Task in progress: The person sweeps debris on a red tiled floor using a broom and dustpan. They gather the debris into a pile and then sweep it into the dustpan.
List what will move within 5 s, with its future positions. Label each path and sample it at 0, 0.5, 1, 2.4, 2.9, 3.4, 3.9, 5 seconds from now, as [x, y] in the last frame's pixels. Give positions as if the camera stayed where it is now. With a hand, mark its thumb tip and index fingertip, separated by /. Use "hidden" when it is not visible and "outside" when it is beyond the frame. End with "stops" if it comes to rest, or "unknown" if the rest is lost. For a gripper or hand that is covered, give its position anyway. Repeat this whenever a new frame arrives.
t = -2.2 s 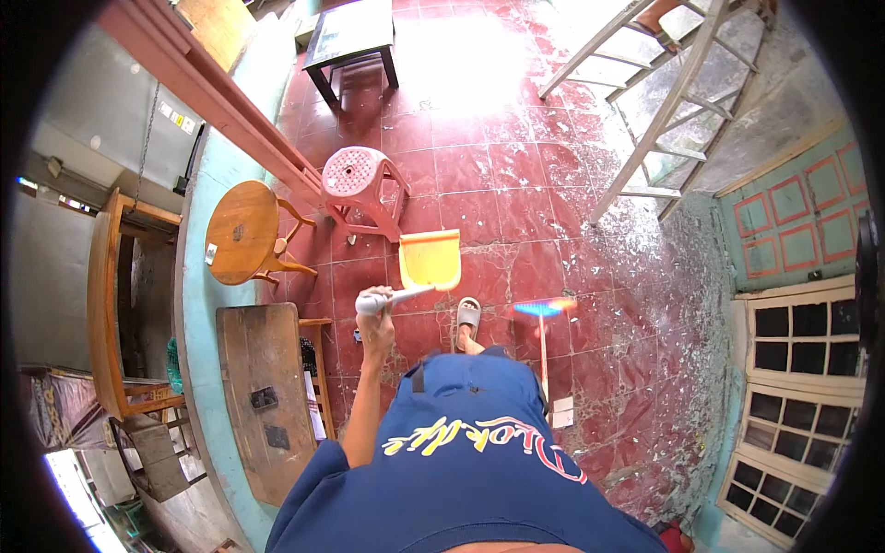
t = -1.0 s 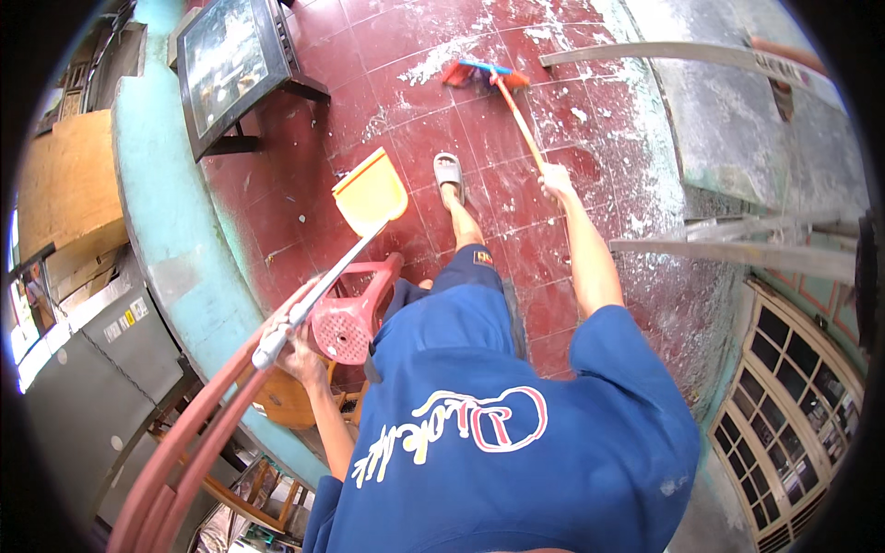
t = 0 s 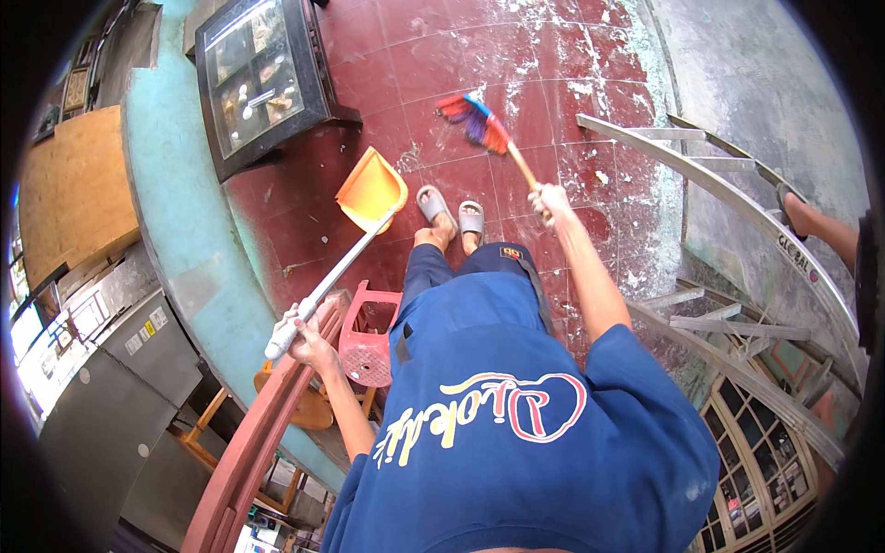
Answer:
yellow dustpan with long gray handle: [372, 200] [377, 120] [408, 4] outside outside outside outside outside
broom with blue and red head: [506, 145] [532, 44] [539, 79] outside [611, 2] [637, 73] [615, 5] [686, 66]
left hand: [297, 317]/[286, 318] [317, 185]/[306, 184] [306, 47]/[294, 45] outside outside outside unknown
right hand: [539, 184]/[533, 188] [553, 139]/[544, 144] [549, 157]/[549, 156] outside [628, 67]/[619, 75] [594, 61]/[589, 67] outside [644, 21]/[642, 29]

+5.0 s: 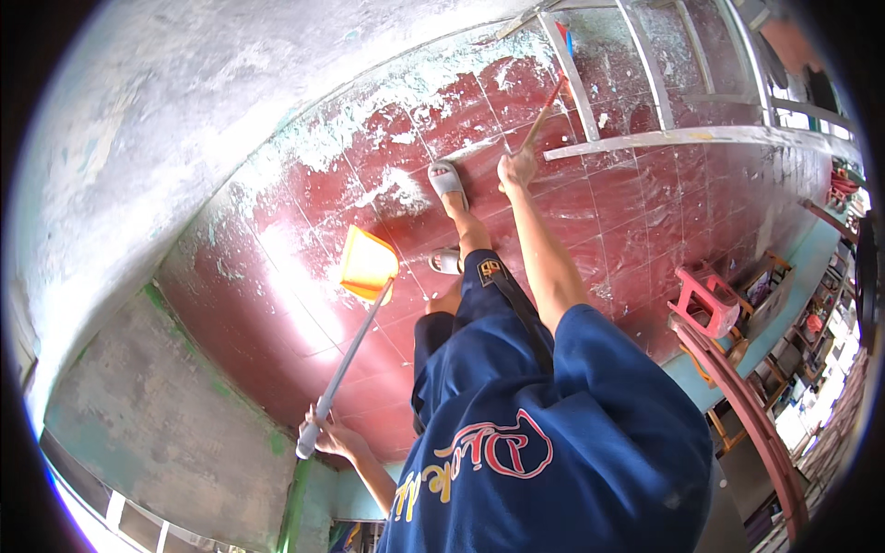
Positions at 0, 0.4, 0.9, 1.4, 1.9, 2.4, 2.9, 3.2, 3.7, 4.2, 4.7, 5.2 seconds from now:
yellow dustpan with long gray handle: [371, 272] [351, 233] [334, 244] [312, 267] [332, 233] [349, 204] [331, 198] [329, 223] [324, 243] [323, 256] [331, 292] [340, 298]
broom with blue and red head: [552, 97] [544, 85] [497, 140] [528, 127] [532, 84] [501, 110] [482, 101] [423, 129] [501, 88] [381, 158] [345, 193] [339, 194]
left hand: [311, 416]/[308, 416] [287, 396]/[284, 395] [271, 378]/[262, 375] [263, 373]/[253, 371] [252, 375]/[247, 374] [260, 340]/[252, 339] [266, 353]/[255, 354] [272, 359]/[263, 358] [279, 372]/[271, 371] [291, 396]/[283, 395] [303, 406]/[293, 406] [314, 420]/[306, 420]
right hand: [508, 160]/[516, 157] [514, 131]/[524, 129] [495, 204]/[501, 203] [529, 237]/[530, 235] [502, 126]/[507, 129] [524, 204]/[528, 194] [466, 169]/[474, 168] [450, 222]/[454, 217] [499, 178]/[502, 175] [406, 241]/[409, 237] [376, 256]/[378, 250] [405, 235]/[404, 240]

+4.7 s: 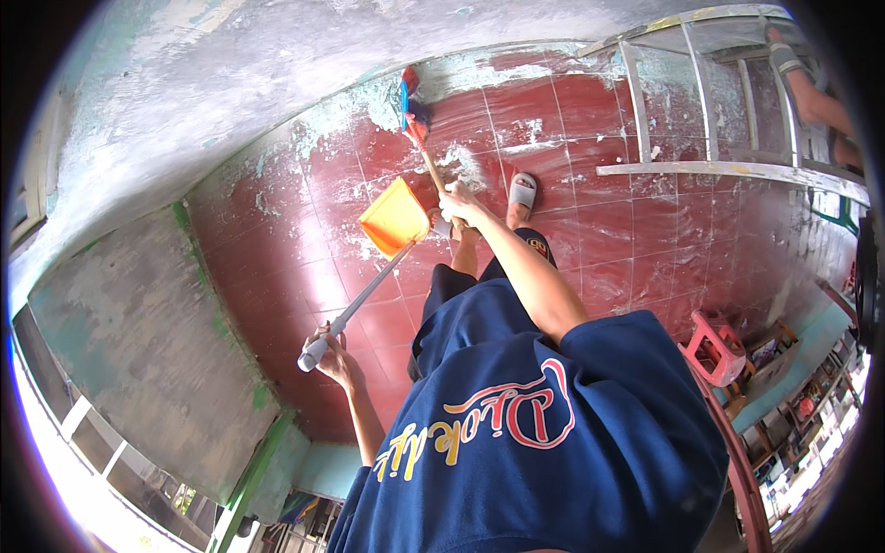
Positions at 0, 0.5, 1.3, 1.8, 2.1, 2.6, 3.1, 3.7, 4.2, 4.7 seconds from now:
yellow dustpan with long gray handle: [396, 225] [403, 234] [453, 205] [406, 248] [374, 275] [369, 226] [369, 151] [356, 172] [345, 177] [381, 167]
broom with blue and red head: [423, 148] [424, 142] [598, 196] [452, 164] [552, 186] [626, 132] [525, 71] [432, 94] [598, 77] [509, 76]
left hand: [330, 334]/[318, 333] [339, 349]/[329, 349] [353, 336]/[345, 334] [333, 377]/[325, 375] [335, 360]/[328, 358] [299, 343]/[298, 342] [292, 301]/[291, 304] [292, 289]/[288, 291] [283, 296]/[278, 299] [301, 307]/[298, 310]
right hand: [436, 214]/[439, 210] [475, 196]/[472, 200] [640, 269]/[636, 264] [529, 212]/[528, 213] [631, 279]/[632, 287] [649, 206]/[651, 208] [547, 114]/[551, 115] [541, 139]/[543, 139] [622, 117]/[622, 116] [515, 119]/[518, 118]

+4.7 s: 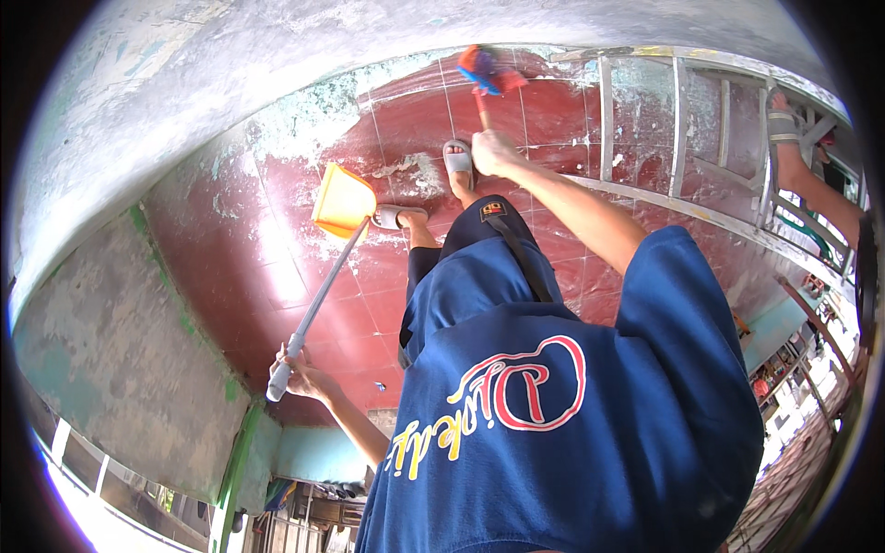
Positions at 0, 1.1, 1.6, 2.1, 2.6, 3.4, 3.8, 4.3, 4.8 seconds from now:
yellow dustpan with long gray handle: [346, 209] [311, 240] [336, 225] [335, 232] [303, 272] [335, 301] [390, 314] [360, 338] [333, 341]
broom with blue and red head: [481, 106] [531, 126] [485, 108] [401, 118] [324, 163] [487, 179] [386, 141] [520, 250] [428, 250]
left hand: [283, 356]/[280, 355] [289, 358]/[286, 358] [297, 359]/[293, 357] [294, 362]/[290, 361] [283, 373]/[278, 372] [327, 414]/[325, 411] [363, 433]/[358, 432] [353, 404]/[346, 405] [329, 420]/[324, 419]
right hand: [482, 154]/[485, 152] [594, 212]/[593, 208] [474, 165]/[477, 171] [397, 183]/[404, 189] [375, 203]/[381, 209] [544, 242]/[539, 243] [449, 166]/[449, 169] [586, 348]/[584, 333] [488, 294]/[486, 288]

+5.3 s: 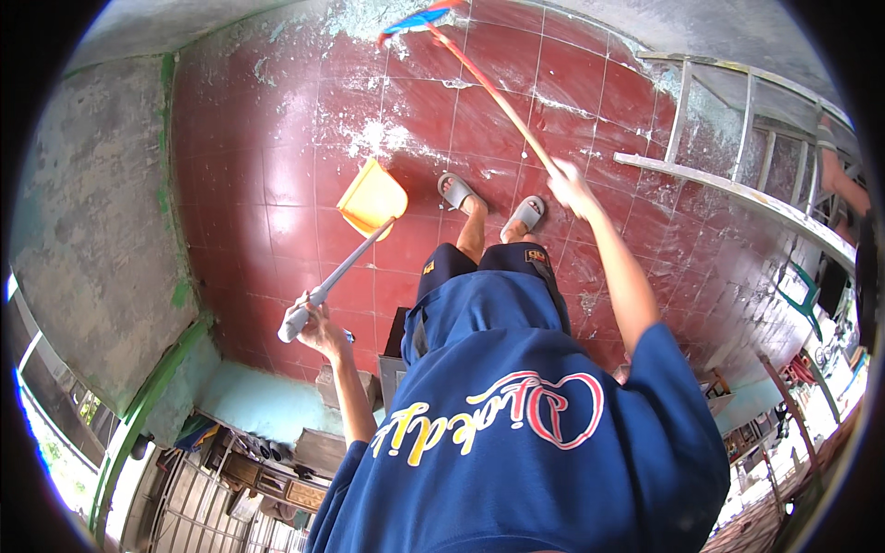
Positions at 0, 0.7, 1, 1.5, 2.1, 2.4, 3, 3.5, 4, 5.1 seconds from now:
yellow dustpan with long gray handle: [373, 207] [406, 129] [413, 87] [423, 77] [426, 121] [436, 172] [495, 237] [567, 249] [610, 267] [578, 297]
broom with blue and red head: [480, 77] [615, 179] [566, 102] [566, 36] [663, 139] [623, 124] [624, 167] [738, 304] [738, 192] [740, 250]
left hand: [309, 302]/[304, 302] [293, 226]/[285, 225] [283, 193]/[274, 195] [290, 171]/[281, 178] [317, 256]/[308, 258] [352, 289]/[341, 289] [419, 331]/[409, 329] [493, 333]/[484, 330] [564, 399]/[552, 397] [538, 418]/[527, 416]
right hand: [550, 179]/[545, 165] [616, 231]/[620, 229] [575, 172]/[576, 175] [626, 141]/[620, 138] [650, 159]/[650, 162] [627, 181]/[628, 181] [669, 276]/[659, 279] [716, 373]/[713, 371] [737, 208]/[733, 206] [743, 314]/[741, 304]

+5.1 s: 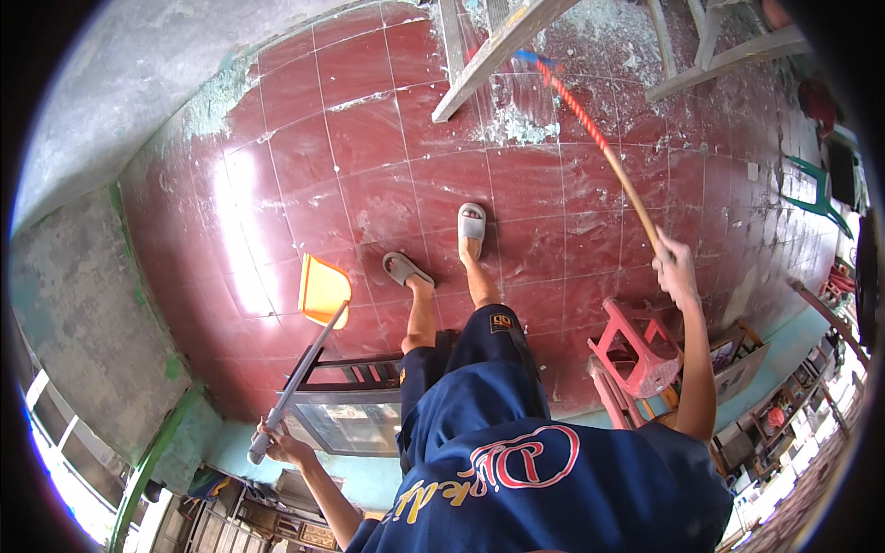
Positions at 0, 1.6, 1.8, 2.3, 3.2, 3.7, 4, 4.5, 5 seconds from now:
yellow dustpan with long gray handle: [325, 299] [333, 295] [332, 287] [308, 307] [202, 316] [184, 290] [175, 305] [188, 321] [195, 321]
broom with blue and red head: [592, 130] [652, 172] [626, 166] [515, 186] [239, 167] [182, 138] [264, 177] [438, 259] [250, 231]
left hand: [263, 428]/[261, 426] [277, 400]/[274, 400] [278, 409]/[275, 408] [259, 407]/[257, 406] [192, 401]/[195, 402] [178, 388]/[181, 391] [176, 380]/[177, 380] [177, 389]/[176, 389] [183, 403]/[185, 404]
right hand: [657, 235]/[651, 220] [698, 278]/[702, 281] [654, 241]/[657, 234] [552, 249]/[558, 246] [278, 184]/[282, 188] [219, 145]/[222, 150] [336, 287]/[346, 269] [466, 318]/[481, 311] [300, 265]/[308, 271]

